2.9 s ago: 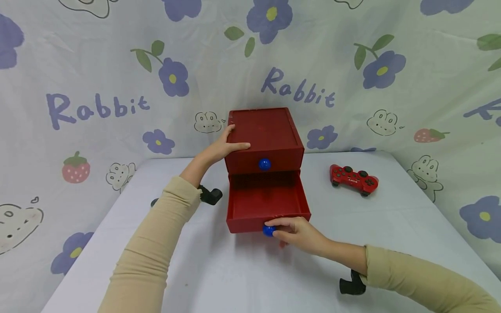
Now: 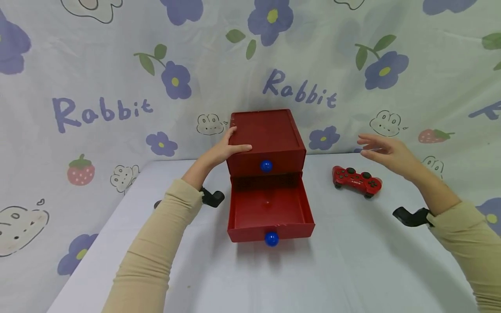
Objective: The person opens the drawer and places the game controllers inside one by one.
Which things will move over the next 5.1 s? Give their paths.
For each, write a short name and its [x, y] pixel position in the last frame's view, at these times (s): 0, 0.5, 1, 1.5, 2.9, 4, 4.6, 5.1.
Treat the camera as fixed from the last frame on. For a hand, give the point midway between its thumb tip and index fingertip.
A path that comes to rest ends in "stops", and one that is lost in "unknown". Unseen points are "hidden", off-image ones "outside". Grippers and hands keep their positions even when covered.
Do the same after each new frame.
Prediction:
red game controller: [357, 181] [357, 181] [357, 181] [355, 179] [356, 173] [362, 167] [348, 158] [342, 163]
right hand: [353, 145] [358, 156] [356, 167] [350, 174] [351, 175] [355, 170] [346, 169] [340, 174]

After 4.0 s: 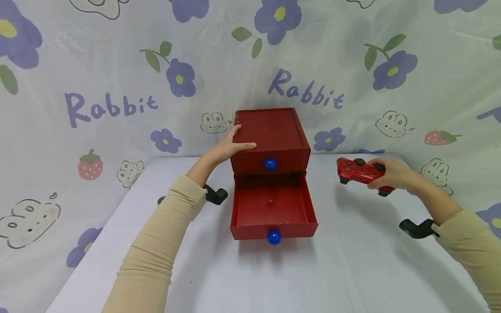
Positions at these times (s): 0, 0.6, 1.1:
red game controller: [364, 174] [353, 170] [345, 175]
right hand: [360, 176] [350, 175] [343, 180]

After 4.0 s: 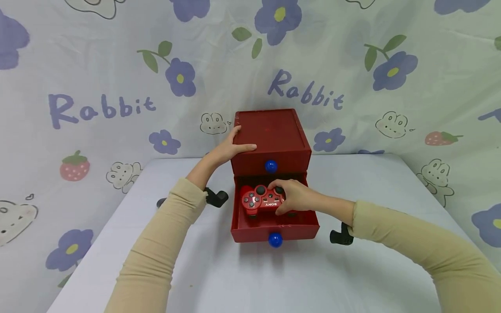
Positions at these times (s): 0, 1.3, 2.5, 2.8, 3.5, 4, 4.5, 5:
red game controller: [269, 200] [278, 212] [295, 212] stops
right hand: [263, 202] [267, 205] [290, 257] [281, 263] [274, 254] [272, 244] [269, 235] [268, 233]

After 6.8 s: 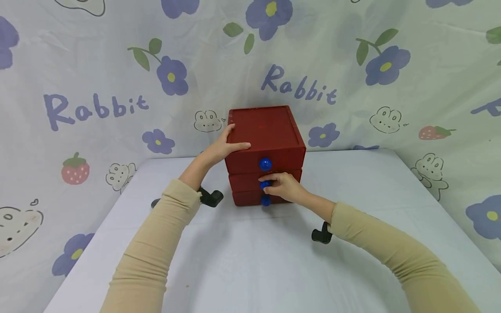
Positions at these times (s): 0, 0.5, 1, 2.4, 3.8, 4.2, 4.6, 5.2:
right hand: [253, 187] [254, 187] [255, 187] [274, 124] [274, 130] stops

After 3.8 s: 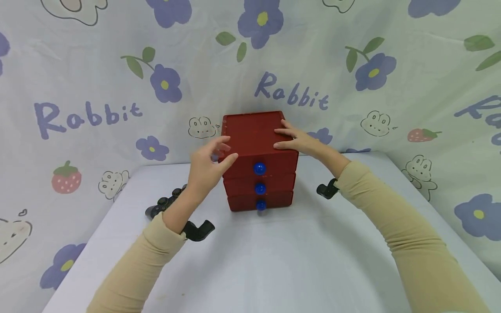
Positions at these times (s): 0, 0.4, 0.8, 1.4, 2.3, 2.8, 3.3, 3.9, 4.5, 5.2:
red drawer with blue knob: [259, 165] [259, 165] [259, 165] [258, 166] [259, 169] [260, 172] [261, 175] [262, 179] [262, 185] [263, 190]
left hand: [225, 147] [244, 169] [250, 170] [255, 169] [257, 174] [258, 184] [258, 192] [259, 200] [260, 211] [260, 220]

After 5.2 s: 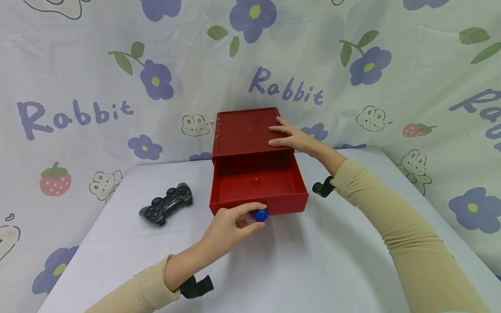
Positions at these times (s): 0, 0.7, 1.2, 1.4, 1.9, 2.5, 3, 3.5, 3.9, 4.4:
left hand: [256, 219] [251, 219] [196, 189] [183, 185] [152, 176] [142, 191] [149, 202] [150, 209] [150, 212] [154, 209]

